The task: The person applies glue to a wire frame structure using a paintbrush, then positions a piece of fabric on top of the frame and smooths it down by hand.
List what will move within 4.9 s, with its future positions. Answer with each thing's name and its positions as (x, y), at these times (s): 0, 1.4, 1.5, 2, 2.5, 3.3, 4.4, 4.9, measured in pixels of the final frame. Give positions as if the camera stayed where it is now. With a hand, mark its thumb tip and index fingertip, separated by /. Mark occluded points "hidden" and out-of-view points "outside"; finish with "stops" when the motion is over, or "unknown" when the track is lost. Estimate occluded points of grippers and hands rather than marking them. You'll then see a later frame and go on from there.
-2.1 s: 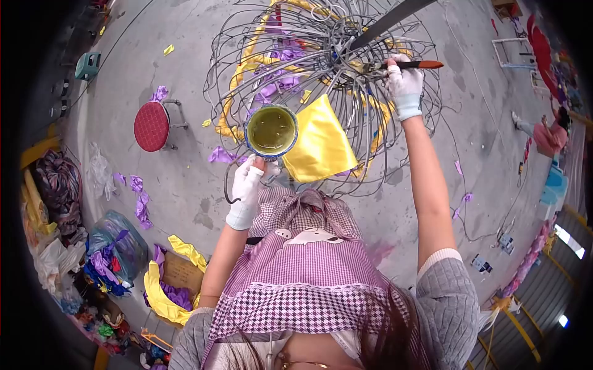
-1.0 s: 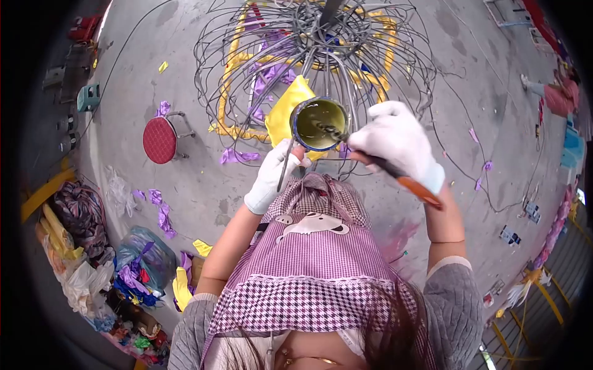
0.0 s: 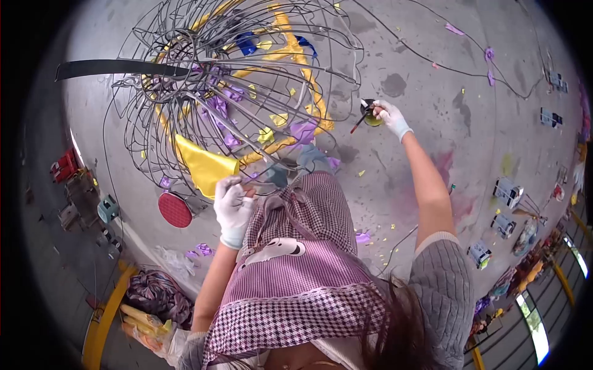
blue-rimmed glue cup: (372, 112) (348, 83) stops
yellow satin fabric piece: (206, 166) (146, 208) (140, 202) (158, 166) (202, 163) (50, 88) (139, 52) (136, 50)
left hand: (252, 195)/(246, 189) (106, 270)/(96, 267) (89, 257)/(80, 256) (117, 255)/(113, 245) (132, 221)/(147, 198) (49, 212)/(45, 212) (103, 100)/(106, 90) (89, 85)/(93, 70)
right hand: (380, 111)/(372, 106) (127, 261)/(124, 255) (122, 259)/(121, 250) (144, 156)/(144, 143) (186, 162)/(181, 160) unknown

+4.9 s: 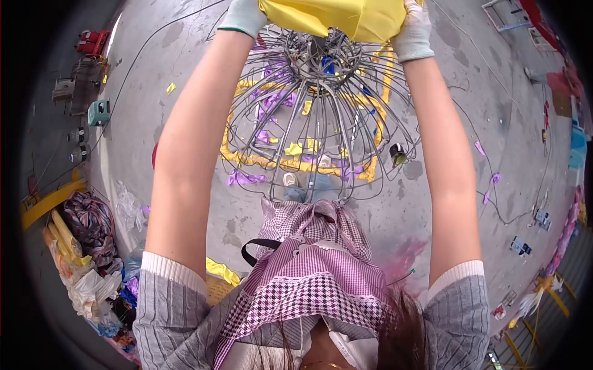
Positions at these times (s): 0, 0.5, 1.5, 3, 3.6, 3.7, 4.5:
yellow satin fabric piece: (334, 16) (330, 24) (324, 40) (324, 59) (317, 51) stops
left hand: outside outside (286, 5)/(288, 7) (307, 15)/(310, 13) (256, 0)/outside outside (235, 11)/(215, 12)
right hand: (404, 22)/(388, 18) (408, 8)/(397, 6) (365, 37)/(365, 41) (333, 19)/(336, 13) (348, 18)/(341, 16) (348, 15)/(342, 16) (374, 4)/(384, 2)

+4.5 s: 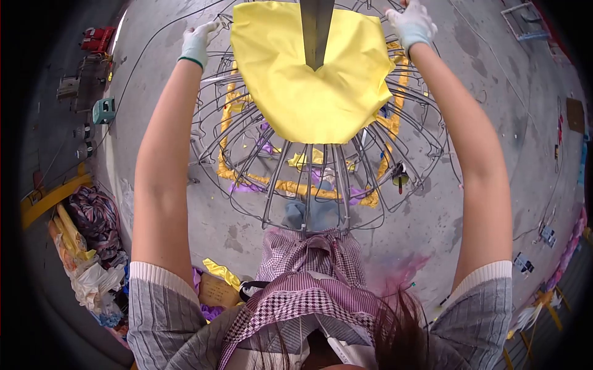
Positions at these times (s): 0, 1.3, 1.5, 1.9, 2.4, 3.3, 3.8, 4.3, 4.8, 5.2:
yellow satin fabric piece: (311, 76) (311, 76) (311, 79) (313, 73) (312, 72) (314, 90) (313, 90) (311, 76) (315, 80) (318, 81)
left hand: (213, 27)/(193, 28) (199, 56)/(204, 54) (233, 47)/(232, 48) (251, 45)/(243, 48) (239, 53)/(229, 46) (298, 140)/(299, 137) (284, 154)/(289, 145) (175, 97)/(167, 91) (279, 25)/(271, 9) (334, 19)/(326, 8)
right hand: (387, 14)/(400, 10) (364, 42)/(373, 43) (373, 49)/(377, 46) (391, 48)/(404, 60) (406, 68)/(417, 64) (344, 137)/(338, 129) (355, 156)/(348, 141) (374, 53)/(389, 71) (391, 41)/(413, 38) (352, 25)/(363, 20)

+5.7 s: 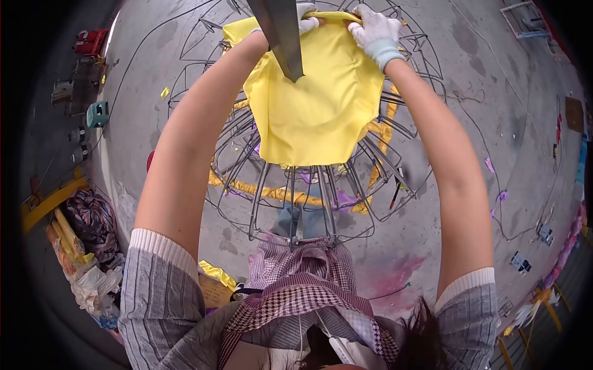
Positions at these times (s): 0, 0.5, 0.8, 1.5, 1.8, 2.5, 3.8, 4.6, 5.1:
yellow satin fabric piece: (310, 92) (310, 93) (309, 91) (307, 91) (305, 90) (290, 88) (291, 91) (298, 93) (300, 97)
left hand: (321, 20)/(316, 13) (322, 27)/(322, 22) (314, 25)/(308, 8) (248, 26)/(238, 25) (241, 20)/(228, 8) (372, 124)/(365, 103) (374, 126)/(369, 104) (319, 157)/(324, 143) (293, 173)/(298, 160)
right hand: (344, 22)/(357, 11) (346, 34)/(354, 27) (355, 30)/(366, 25) (353, 44)/(360, 44) (353, 51)/(365, 50) (369, 68)/(374, 76) (359, 57)/(375, 63) (359, 64)/(374, 74) (358, 69)/(379, 77)

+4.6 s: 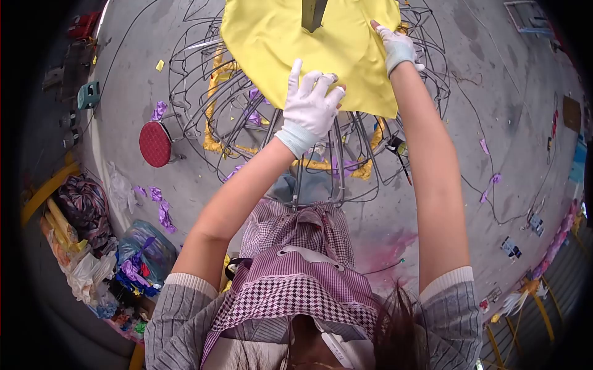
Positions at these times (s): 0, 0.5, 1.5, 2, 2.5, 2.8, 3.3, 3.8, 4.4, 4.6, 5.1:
yellow satin fabric piece: (310, 46) (314, 50) (312, 53) (302, 50) (307, 50) (295, 45) (256, 47) (271, 33) (272, 23) (261, 17) (267, 22)
left hand: (334, 103)/(341, 88) (309, 116)/(316, 100) (275, 96)/(276, 91) (257, 97)/(260, 88) (238, 77)/(242, 71) (229, 71)/(234, 64) (145, 106)/(140, 90) (101, 98)/(97, 89) (159, 36)/(162, 26) (212, 33)/(221, 25) (229, 32)/(238, 29)
right hand: (372, 24)/(385, 36) (371, 29)/(389, 40) (297, 102)/(287, 85) (290, 103)/(285, 90) (261, 93)/(267, 77) (245, 95)/(253, 78) (266, 61)/(276, 56) (226, 83)/(236, 60) (238, 39)/(244, 41) (229, 45)/(230, 45) (237, 76)/(236, 73)

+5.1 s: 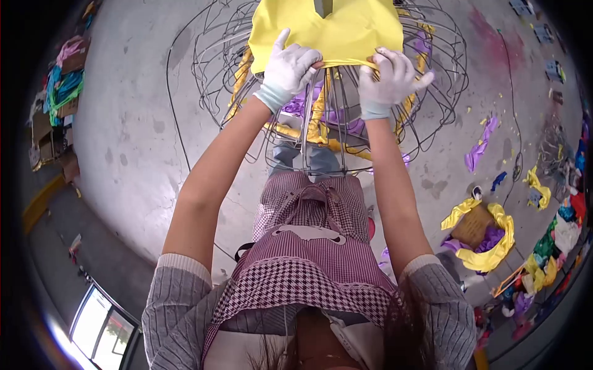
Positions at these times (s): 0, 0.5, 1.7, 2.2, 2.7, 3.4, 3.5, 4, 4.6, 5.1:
left hand: (322, 69)/(323, 59) (284, 65)/(287, 53) (278, 48)/(282, 44) (260, 40)/(264, 37) (256, 48)/(263, 41) (154, 57)/(154, 43) (132, 79)/(127, 70) (313, 65)/(316, 52) (318, 71)/(322, 62) (350, 73)/(354, 61)
right hand: (374, 64)/(377, 58) (413, 174)/(411, 165) (303, 60)/(298, 46) (290, 54)/(287, 39) (283, 52)/(279, 42) (438, 96)/(451, 89) (375, 90)/(402, 62) (337, 62)/(333, 52) (341, 65)/(340, 55) (391, 13)/(414, 16)

